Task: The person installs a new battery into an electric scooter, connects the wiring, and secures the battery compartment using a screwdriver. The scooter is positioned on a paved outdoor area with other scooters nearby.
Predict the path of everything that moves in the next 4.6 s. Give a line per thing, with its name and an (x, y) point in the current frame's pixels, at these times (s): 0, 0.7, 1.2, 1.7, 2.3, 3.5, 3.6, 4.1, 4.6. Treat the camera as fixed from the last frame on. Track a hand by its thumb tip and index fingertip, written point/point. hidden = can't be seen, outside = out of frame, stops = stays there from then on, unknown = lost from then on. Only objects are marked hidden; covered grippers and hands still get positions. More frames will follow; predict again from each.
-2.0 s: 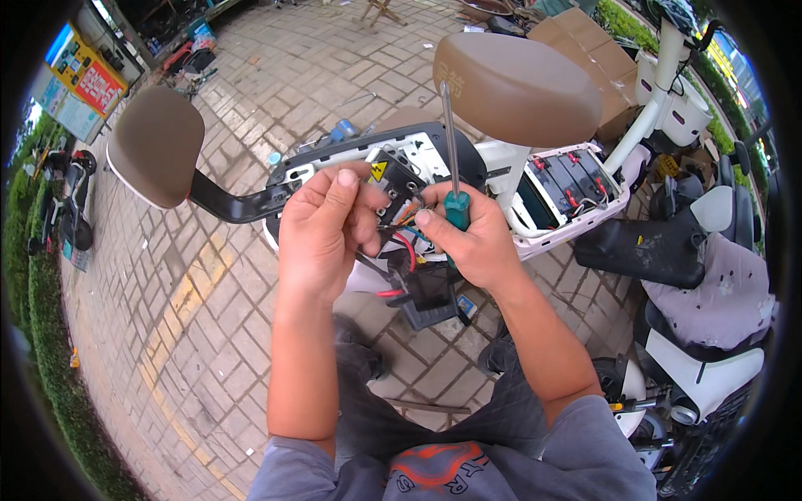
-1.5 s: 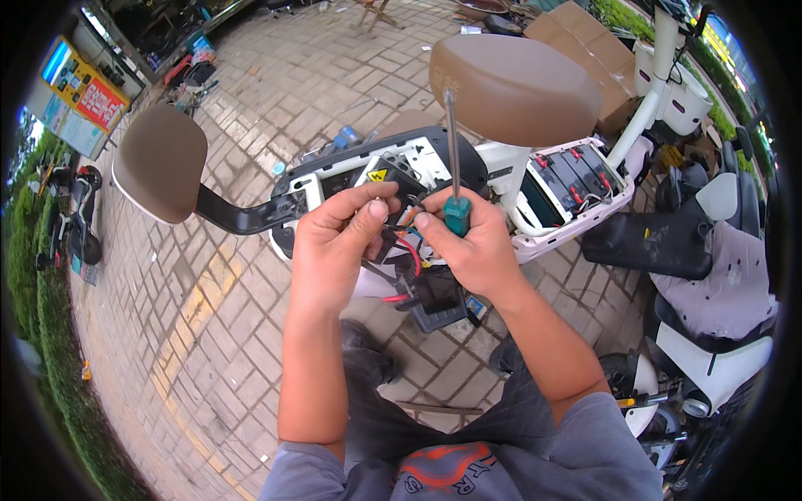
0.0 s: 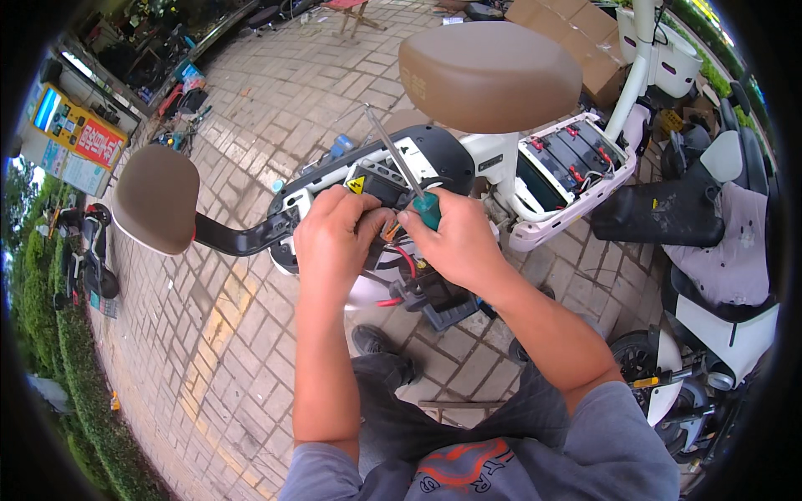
green-handled screwdriver: (419, 193) (416, 188) (416, 192) (475, 196) (429, 238) (400, 231) (384, 236) (389, 225) (397, 234)
left hand: (379, 215)/(370, 204) (381, 216)/(371, 202) (377, 216)/(373, 204) (379, 215)/(380, 201) (386, 214)/(383, 196) (398, 204)/(384, 194) (399, 203)/(385, 194) (396, 210)/(393, 198) (398, 208)/(392, 196)
right hand: (405, 216)/(421, 217) (404, 212)/(422, 216) (402, 218)/(425, 218) (498, 232)/(503, 191) (484, 273)/(464, 256) (449, 260)/(440, 227) (429, 267)/(425, 233) (456, 253)/(421, 212) (442, 262)/(434, 229)

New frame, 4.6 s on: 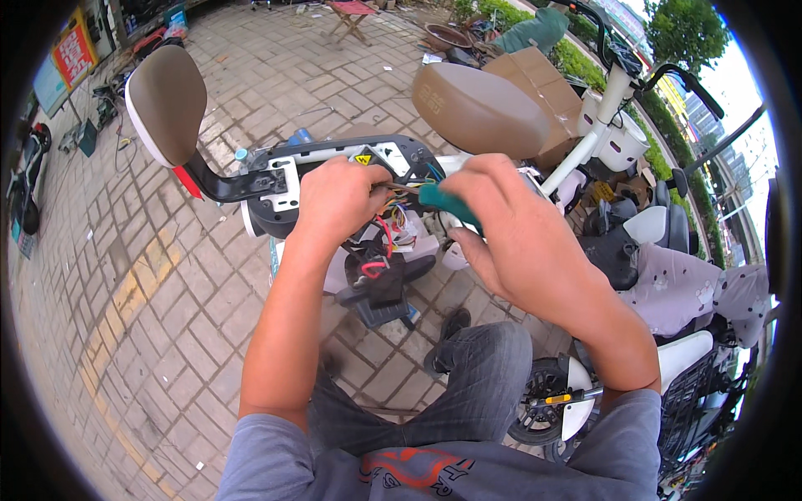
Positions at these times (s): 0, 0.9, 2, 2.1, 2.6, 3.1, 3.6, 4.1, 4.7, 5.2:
green-handled screwdriver: (429, 194) (433, 196) (468, 216) (461, 216) (445, 240) (430, 248) (428, 257) (434, 259) (434, 208) (429, 213)
yellow, green and blue wires: hidden hidden (424, 179) (418, 182) (413, 188) (412, 192) (412, 192) (412, 192) (407, 187) (404, 185)
left hand: (385, 193)/(382, 182) (385, 194)/(385, 171) (283, 136)/(302, 137) (310, 145)/(322, 153) (376, 219)/(367, 220) (388, 238)/(375, 232) (387, 209)/(379, 220) (357, 204)/(365, 189) (365, 186)/(376, 186) (360, 180)/(367, 172)
right hand: (457, 222)/(463, 194) (457, 222)/(466, 168) (445, 177)/(445, 166) (434, 179)/(433, 171) (427, 188)/(423, 191) (404, 225)/(406, 220) (403, 223)/(402, 222) (414, 225)/(413, 215) (410, 197)/(423, 188) (397, 198)/(397, 197)

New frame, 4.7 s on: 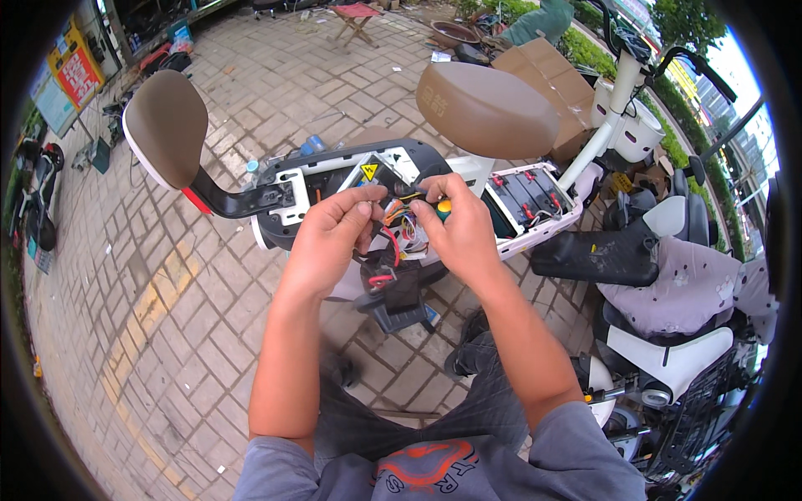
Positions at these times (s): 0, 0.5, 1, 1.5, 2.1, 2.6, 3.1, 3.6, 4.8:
green-handled screwdriver: (442, 215) (438, 220) (434, 228) (438, 258) (423, 238) (472, 259) (524, 283) (438, 215) (420, 197)
left hand: (369, 197)/(382, 196) (364, 192)/(372, 182) (385, 206)/(385, 193) (382, 211)/(381, 201) (377, 204)/(371, 200) (370, 199)/(365, 192) (376, 197)/(368, 196) (379, 206)/(372, 195) (381, 206)/(371, 186)
right hand: (418, 205)/(430, 195) (404, 207)/(405, 205) (398, 210)/(399, 207) (396, 213)/(397, 214) (402, 218)/(401, 208) (395, 212)/(396, 210) (560, 215)/(556, 193) (478, 213)/(483, 192) (446, 214)/(441, 169)

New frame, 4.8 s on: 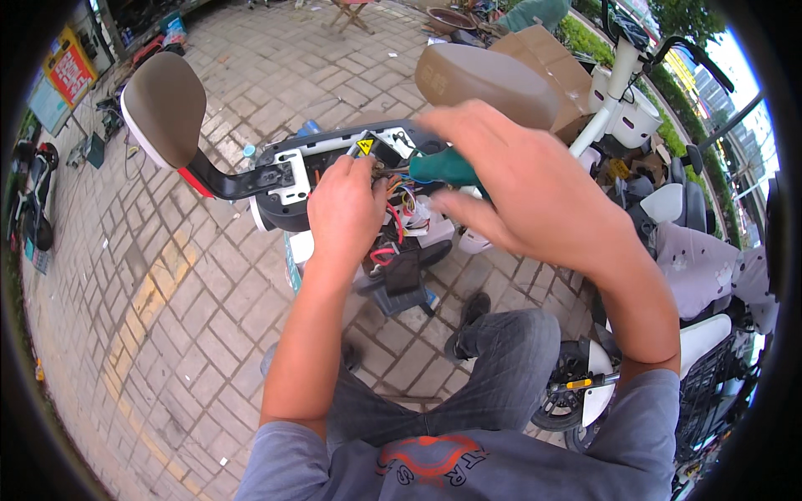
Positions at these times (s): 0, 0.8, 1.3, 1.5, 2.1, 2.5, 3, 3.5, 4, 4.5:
green-handled screwdriver: (424, 168) (424, 168) (436, 162) (469, 180) (499, 193) (495, 198) (496, 192) (475, 206) (449, 211) (460, 208)
small silver screw: hidden hidden hidden (346, 152) (380, 177) (393, 177) (400, 144) (396, 154) (391, 157) (386, 161)
left hand: (381, 183)/(370, 164) (323, 172)/(325, 142) (305, 142)/(333, 146) (328, 136)/(355, 131) (375, 181)/(386, 165) (395, 184)/(400, 162) (391, 147)/(394, 130) (387, 164)/(392, 145) (390, 187)/(393, 166) (375, 176)/(381, 154)
right hand: (449, 185)/(444, 140) (449, 188)/(446, 132) (475, 174)/(495, 137) (527, 202)/(549, 173) (565, 208)/(583, 187) (549, 206)/(550, 188) (539, 215)/(554, 202) (493, 252)/(527, 239) (464, 267)/(485, 254) (480, 257)/(511, 244)

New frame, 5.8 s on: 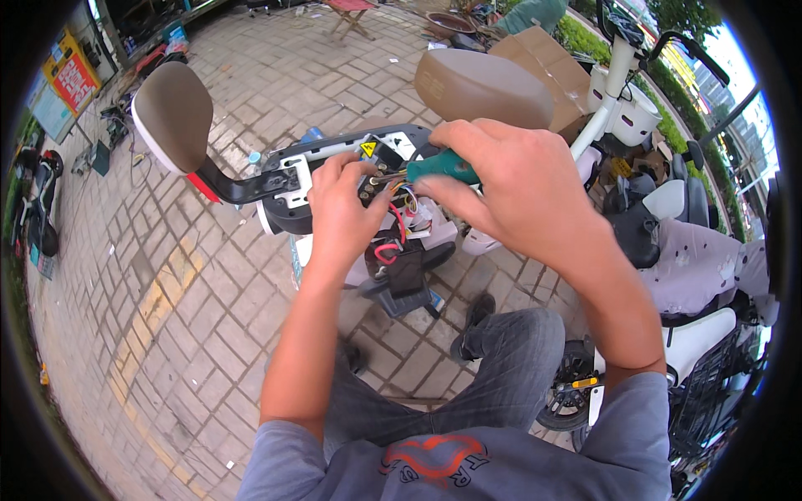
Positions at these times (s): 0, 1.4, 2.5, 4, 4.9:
green-handled screwdriver: (419, 170) (408, 171) (416, 190) (422, 198) (428, 188)
left hand: (383, 194)/(370, 171) (382, 183)/(358, 148) (381, 189)/(369, 153) (382, 195)/(367, 154) (384, 190)/(361, 146)
right hand: (449, 185)/(451, 150) (435, 187)/(429, 144) (447, 214)/(450, 184) (453, 228)/(453, 185) (469, 200)/(467, 172)

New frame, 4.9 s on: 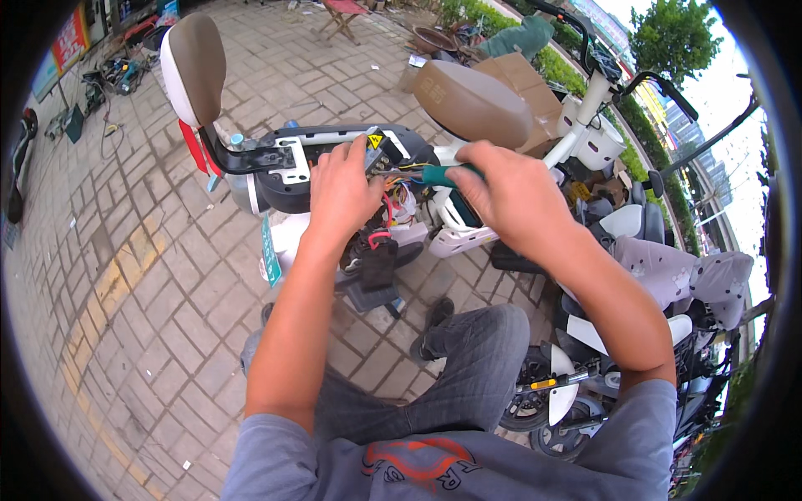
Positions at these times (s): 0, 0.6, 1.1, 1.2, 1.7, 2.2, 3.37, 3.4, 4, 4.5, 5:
green-handled screwdriver: (431, 175) (431, 176) (435, 184) (452, 177) (448, 186) (440, 181) (438, 178) (442, 174) (446, 181) (447, 167) (443, 171)
left hand: (376, 180)/(361, 135) (383, 184)/(361, 133) (398, 183)/(365, 132) (401, 180)/(365, 134) (402, 181)/(365, 137) (401, 181)/(364, 135) (405, 181)/(368, 134) (405, 180)/(370, 132) (409, 176)/(368, 133) stops
right hand: (467, 190)/(467, 165) (466, 199)/(459, 185) (472, 216)/(443, 190) (484, 214)/(456, 185) (479, 220)/(449, 189) (467, 209)/(456, 194) (467, 200)/(447, 183) (471, 207)/(443, 187) (480, 212)/(456, 184) (462, 176)/(460, 168) (469, 186)/(484, 167)

